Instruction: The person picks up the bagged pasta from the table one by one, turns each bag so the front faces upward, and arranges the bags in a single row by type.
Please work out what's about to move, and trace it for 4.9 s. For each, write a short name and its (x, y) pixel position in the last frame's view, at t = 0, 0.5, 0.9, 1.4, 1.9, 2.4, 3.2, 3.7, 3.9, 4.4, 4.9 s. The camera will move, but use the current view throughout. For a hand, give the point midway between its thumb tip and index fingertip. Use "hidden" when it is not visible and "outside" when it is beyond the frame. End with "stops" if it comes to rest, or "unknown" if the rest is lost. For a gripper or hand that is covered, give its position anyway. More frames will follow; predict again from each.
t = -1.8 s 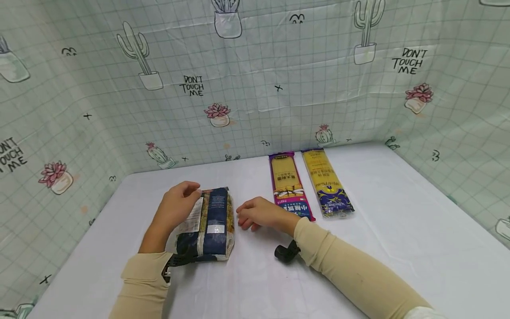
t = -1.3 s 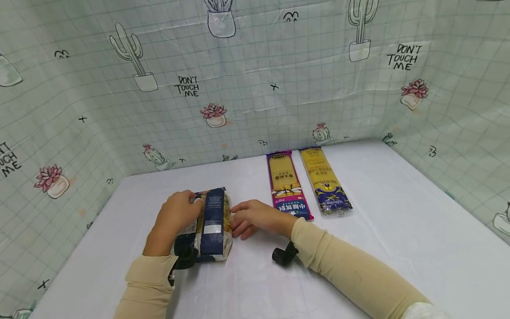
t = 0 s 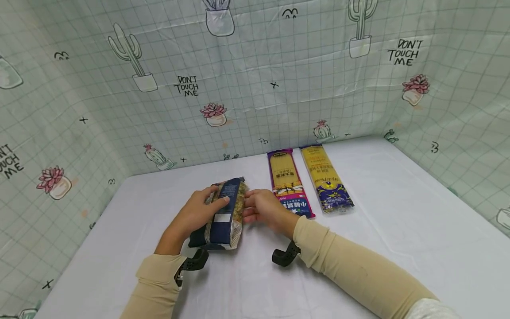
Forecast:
Agnesi short pasta bag with navy band: (221, 214) (222, 209) (220, 206) (224, 205) (224, 202) (226, 198) (227, 203) (226, 207) stops
left hand: (226, 191) (230, 191) (222, 191) (222, 190) (219, 186) (217, 183) (219, 189) stops

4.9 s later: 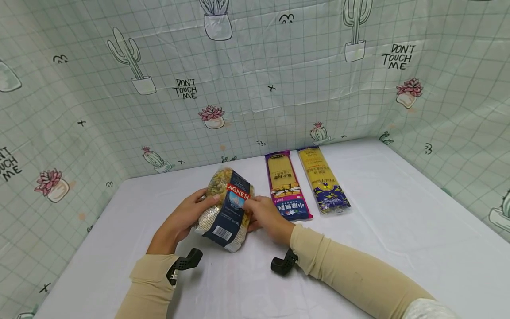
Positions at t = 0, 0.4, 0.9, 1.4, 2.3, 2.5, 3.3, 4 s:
Agnesi short pasta bag with navy band: (226, 209) (226, 204) (230, 202) (226, 192) (229, 191) (232, 193) (237, 184) (234, 185)
right hand: (245, 204) (245, 194) (248, 186) (250, 183) (247, 186) (249, 186) (255, 179) (254, 181)

